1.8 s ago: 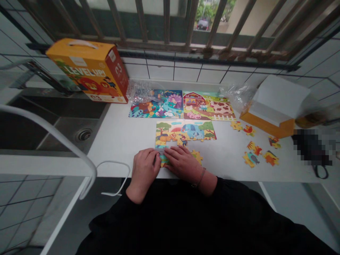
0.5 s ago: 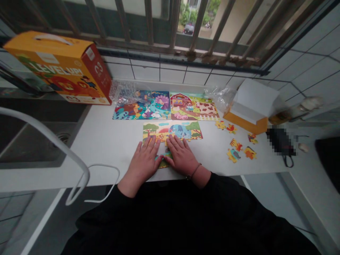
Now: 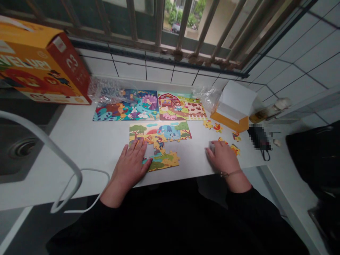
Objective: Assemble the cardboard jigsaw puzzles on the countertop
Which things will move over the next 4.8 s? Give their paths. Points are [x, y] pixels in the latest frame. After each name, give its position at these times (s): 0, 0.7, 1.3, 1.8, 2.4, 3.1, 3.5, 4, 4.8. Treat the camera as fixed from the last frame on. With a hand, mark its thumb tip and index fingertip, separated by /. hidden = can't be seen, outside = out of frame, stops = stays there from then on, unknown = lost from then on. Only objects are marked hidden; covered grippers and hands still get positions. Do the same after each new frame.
yellow and blue puzzle piece: [211, 148] [213, 150] [153, 150] [148, 150] [149, 149] [146, 152] [146, 154] [146, 155] [150, 150]
left hand: [150, 158]/[148, 142] [145, 156]/[144, 144] [137, 155]/[140, 151] [136, 156]/[140, 151] [137, 156]/[140, 151] [137, 157]/[141, 152] [142, 157]/[142, 153] [143, 157]/[143, 153] [149, 161]/[153, 154]
right hand: [208, 148]/[211, 144] [213, 148]/[213, 149] [158, 148]/[157, 145] [153, 148]/[153, 144] [157, 146]/[156, 144] [153, 147]/[155, 150] [152, 149]/[155, 151] [152, 153]/[154, 156] [222, 147]/[224, 145]

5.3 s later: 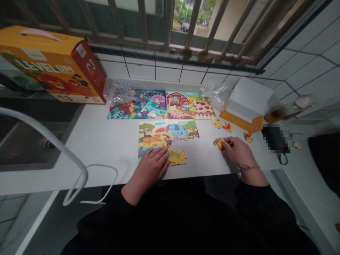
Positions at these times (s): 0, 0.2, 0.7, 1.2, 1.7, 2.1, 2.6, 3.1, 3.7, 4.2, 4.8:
red-striped yellow puzzle piece: [219, 144] [209, 146] [204, 148] [204, 148] [204, 148] [204, 148] [189, 151] [189, 158] [198, 153] [205, 148] [205, 148]
brown and yellow puzzle piece: [248, 137] [248, 137] [248, 137] [248, 137] [250, 136] [239, 136] [196, 149] [191, 151] [190, 147] stops
yellow puzzle piece with red curve: [227, 127] [227, 127] [227, 127] [227, 131] [228, 134] stops
left hand: [167, 164]/[172, 153] [167, 165]/[170, 154] [161, 167]/[164, 158] stops
right hand: [222, 142]/[222, 142] [213, 144]/[211, 145] [219, 134]/[220, 132] [223, 134]/[224, 136] [247, 138]/[251, 138] [237, 141]/[241, 136] [193, 155]/[193, 146] [193, 160]/[191, 150] [195, 153]/[189, 147] [208, 143]/[207, 137] [226, 139]/[230, 135]

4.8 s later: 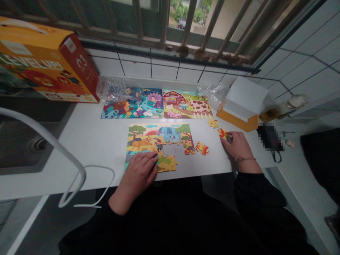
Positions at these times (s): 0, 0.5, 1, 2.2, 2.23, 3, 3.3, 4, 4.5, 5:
red-striped yellow puzzle piece: [202, 148] [204, 151] [204, 150] [191, 162] [191, 162] [191, 162] [191, 164] [181, 162] stops
right hand: [223, 138]/[226, 135] [208, 154]/[205, 147] [201, 154]/[206, 147] [197, 167]/[190, 159] [197, 167]/[190, 158] [195, 168]/[192, 160] [194, 168]/[190, 161] [183, 168]/[178, 163] [182, 170]/[178, 167] [192, 161]/[189, 158]

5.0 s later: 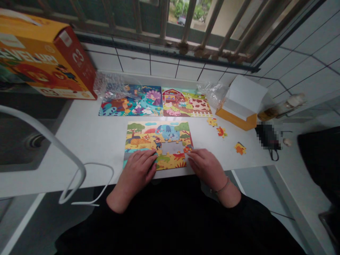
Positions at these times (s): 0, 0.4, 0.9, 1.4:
yellow puzzle piece with orange patch: [241, 148] [240, 146] [208, 154] [198, 156]
right hand: [191, 159]/[188, 156] [235, 145]/[247, 148] [215, 160]/[205, 150] [196, 160]/[200, 153]

